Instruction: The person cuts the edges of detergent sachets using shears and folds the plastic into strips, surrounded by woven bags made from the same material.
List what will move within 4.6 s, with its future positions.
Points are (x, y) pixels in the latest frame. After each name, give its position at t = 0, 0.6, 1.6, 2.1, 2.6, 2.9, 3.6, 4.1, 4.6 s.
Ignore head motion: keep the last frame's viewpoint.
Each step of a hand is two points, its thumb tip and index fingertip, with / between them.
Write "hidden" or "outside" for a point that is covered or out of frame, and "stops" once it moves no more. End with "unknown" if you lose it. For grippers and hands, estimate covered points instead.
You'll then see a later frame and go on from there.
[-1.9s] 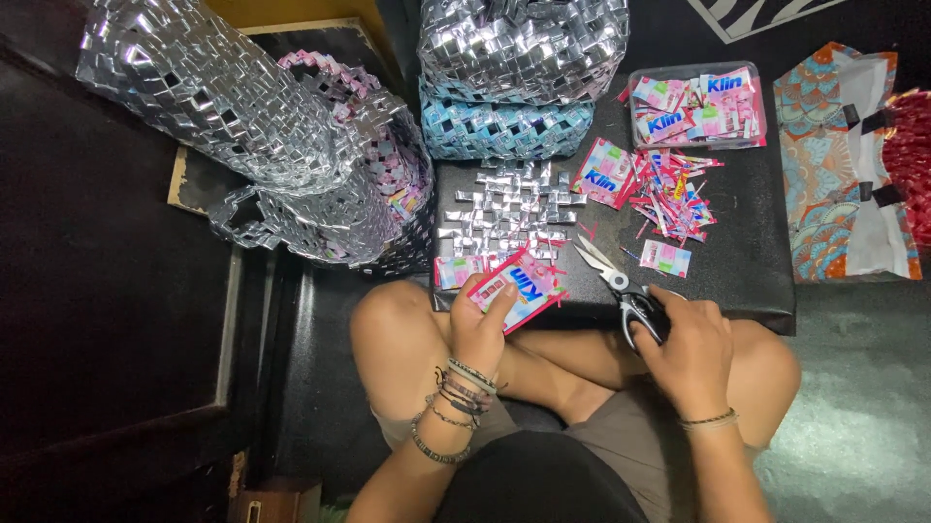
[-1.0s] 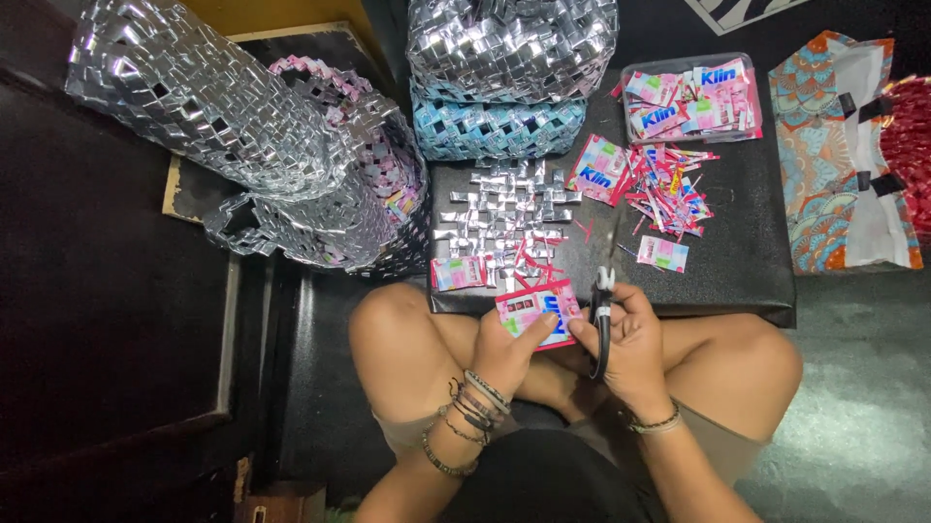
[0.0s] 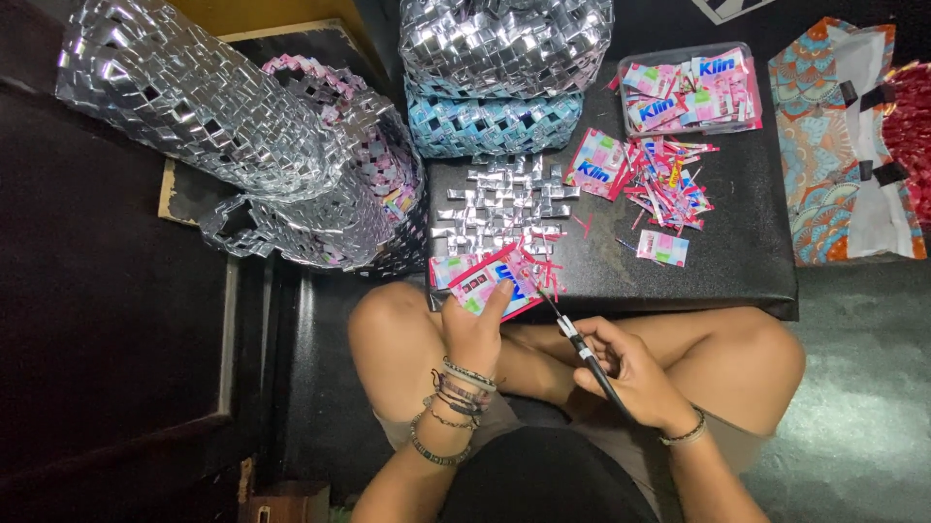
black and silver shears: (579, 343) (577, 342) (575, 341) (575, 339) (577, 338) (578, 336) (580, 334) (599, 319) (616, 304)
left hand: (504, 288)/(500, 289) (505, 289)/(505, 290) (503, 291)/(502, 290) (511, 291)/(494, 279) (518, 295)/(501, 281) (520, 295)/(503, 281) (525, 294)/(510, 281) (515, 284)/(500, 275) (507, 280)/(496, 270)
right hand: (571, 379)/(566, 343) (572, 377)/(568, 342) (570, 375)/(565, 340) (570, 371)/(566, 331) (573, 368)/(568, 330) (572, 368)/(568, 331) (572, 362)/(568, 325) (591, 347)/(592, 318) (603, 327)/(609, 294)

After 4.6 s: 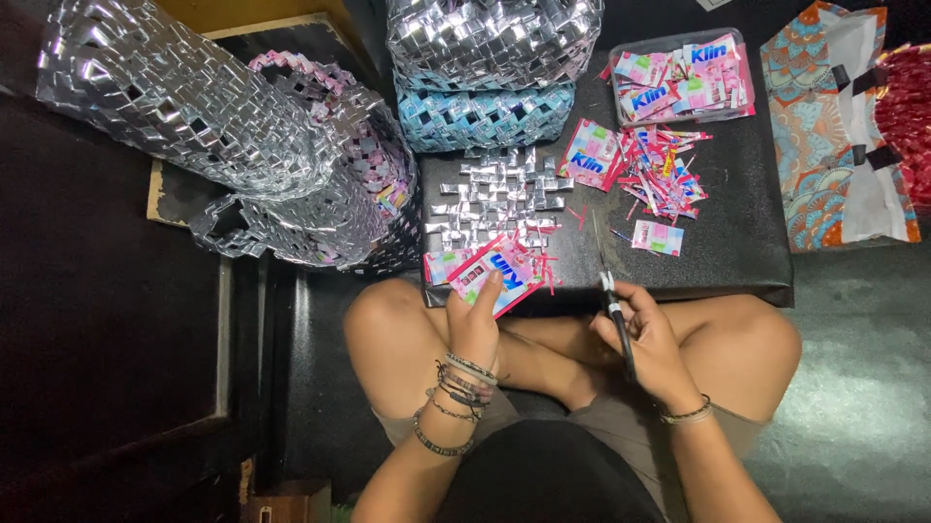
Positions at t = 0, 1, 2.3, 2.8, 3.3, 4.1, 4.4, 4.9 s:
black and silver shears: (611, 296) (586, 273) (584, 272) (589, 269) (602, 320) (586, 326) stops
pink Klin detergent sachet: (493, 279) (517, 272) (507, 285) (510, 278) (506, 274) stops
left hand: (502, 275)/(490, 265) (463, 269)/(510, 267) (508, 284)/(511, 286) (531, 291)/(523, 302) (525, 286)/(515, 296) stops
right hand: (599, 320)/(604, 287) (599, 305)/(617, 272) (594, 309)/(610, 276) (603, 314)/(622, 271) (597, 355)/(605, 301) (585, 361)/(588, 317) stops

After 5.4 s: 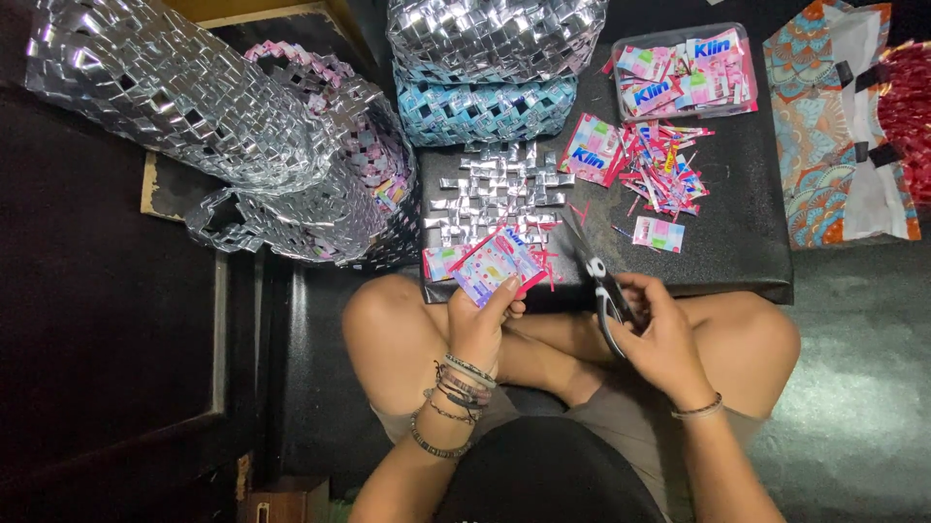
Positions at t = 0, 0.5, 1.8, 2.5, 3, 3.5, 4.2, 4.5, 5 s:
black and silver shears: (601, 280) (605, 264) stops
pink Klin detergent sachet: (496, 269) (502, 273) (536, 293) (504, 273) (511, 275) (518, 278) (540, 277) (531, 275) (539, 300)
small cut sachet piece: (658, 234) (658, 234) (658, 234) (658, 234) (656, 236) (676, 247) (685, 237) (709, 244) (623, 304)
left hand: (516, 280)/(506, 287) (516, 284)/(512, 292) (543, 307)/(539, 312) (510, 287)/(507, 292) (514, 294)/(511, 295) (516, 299)/(521, 291) (542, 292)/(536, 294) (536, 292)/(532, 291) (528, 298)/(523, 297)
right hand: (598, 323)/(617, 280) (608, 300)/(622, 270) (574, 289)/(571, 249) (637, 257)/(663, 215) (673, 259)/(670, 230) (678, 261)/(699, 238) (685, 259)/(697, 253) (701, 252)/(716, 238) (600, 305)/(602, 300)

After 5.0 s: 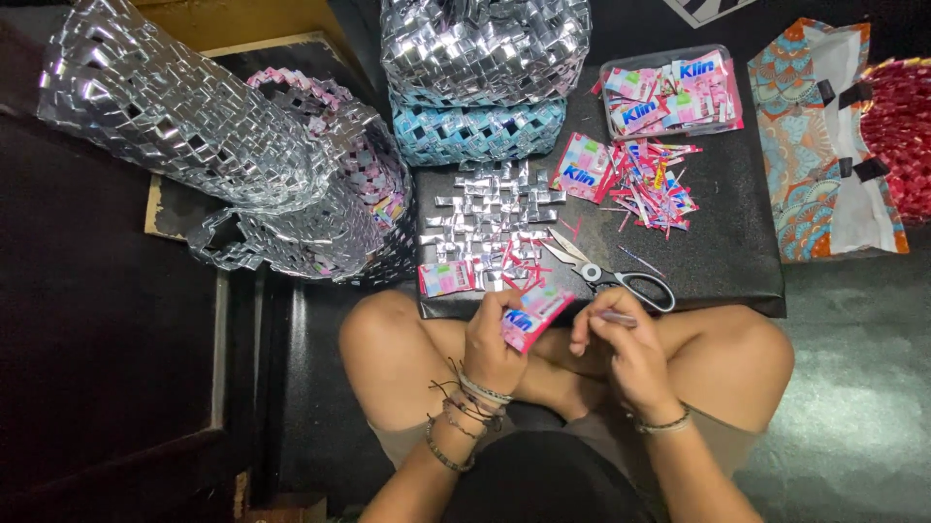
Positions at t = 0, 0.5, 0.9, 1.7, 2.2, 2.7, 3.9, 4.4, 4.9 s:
pink Klin detergent sachet: (534, 314) (544, 314) (557, 339) (556, 341) (550, 337) (554, 334) (566, 350) stops
small cut sachet piece: (617, 317) (606, 315) (609, 319) (565, 331) (559, 326) (580, 322) (572, 324) (572, 326) (568, 332)
left hand: (523, 313)/(518, 311) (501, 314)/(526, 306) (501, 306)/(529, 304) (535, 318)/(548, 325) (544, 327)/(543, 321) (533, 315)/(536, 337) (539, 324)/(551, 338) (546, 335)/(560, 340) (542, 332)/(557, 340)
right hand: (595, 318)/(596, 314) (595, 326)/(569, 314) (604, 327)/(577, 308) (590, 325)/(554, 296) (590, 321)/(580, 293) (589, 323)/(597, 329) (573, 331)/(551, 309) (569, 340)/(553, 307) (570, 355)/(581, 305)

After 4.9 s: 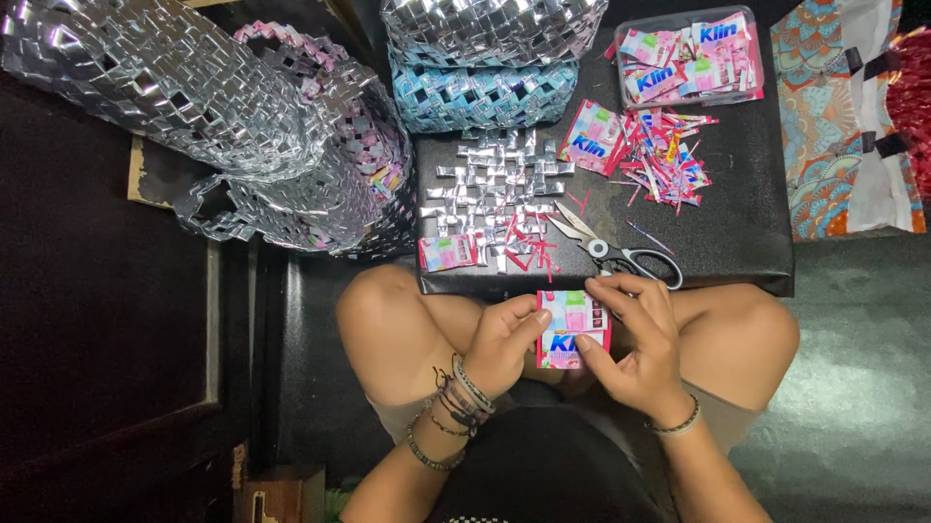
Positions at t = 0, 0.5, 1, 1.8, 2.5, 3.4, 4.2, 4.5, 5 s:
pink Klin detergent sachet: (573, 334) (577, 334) (578, 335) (579, 336) (581, 337) (585, 340) (586, 340) (590, 347) (592, 349)
small cut sachet piece: (572, 311) (577, 311) (578, 312) (581, 313) (582, 314) (585, 319) (587, 319) (590, 325) (592, 328)
left hand: (544, 311)/(559, 318) (572, 336)/(572, 315) (569, 331)/(572, 315) (569, 335)/(573, 318) (567, 334)/(573, 319) (577, 332)/(575, 326) (579, 334)/(579, 310) (576, 346)/(579, 289) (576, 347)/(582, 298)
right hand: (574, 334)/(586, 283) (577, 328)/(591, 283) (579, 328)/(596, 281) (587, 329)/(601, 281) (589, 328)/(602, 283) (605, 319)/(622, 274) (601, 318)/(616, 275) (606, 321)/(621, 276) (609, 323)/(623, 280)

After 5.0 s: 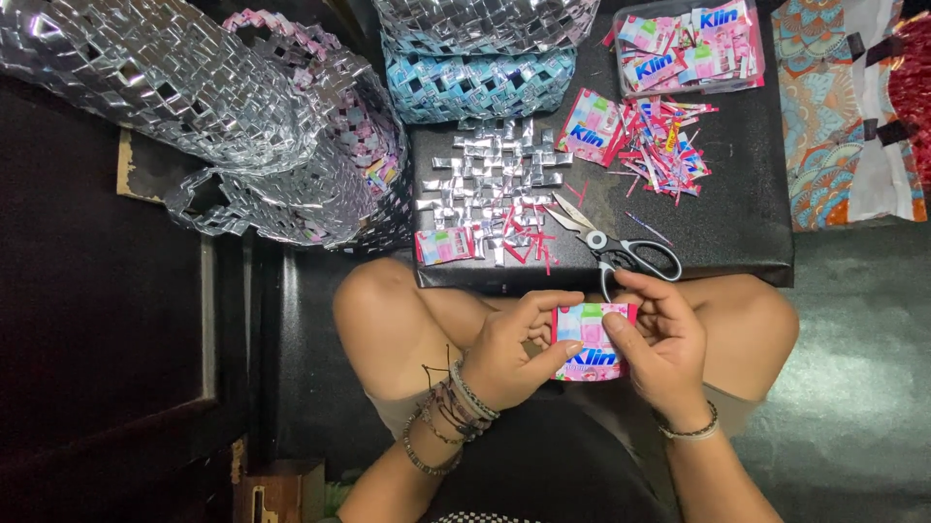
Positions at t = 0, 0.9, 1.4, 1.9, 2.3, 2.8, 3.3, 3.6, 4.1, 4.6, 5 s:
pink Klin detergent sachet: (592, 344) (586, 347) (581, 349) (581, 344) (577, 343) (587, 333) stops
small cut sachet piece: (592, 323) (587, 324) (584, 326) (582, 321) (579, 319) (588, 309) stops
left hand: (576, 342)/(582, 293) (576, 324)/(575, 306) (564, 313)/(568, 317) (578, 317)/(572, 331) (575, 308)/(554, 357) (594, 328)/(557, 365) (583, 322)/(564, 360) (567, 313)/(562, 353) (555, 310)/(562, 355) (560, 318)/(567, 354) (557, 320)/(559, 359)
right hand: (609, 317)/(623, 273) (602, 321)/(617, 279) (600, 322)/(609, 282) (593, 324)/(596, 280) (586, 315)/(588, 334) (609, 303)/(604, 331) (606, 304)/(599, 331) (608, 309)/(597, 323) (573, 327)/(577, 324) stops

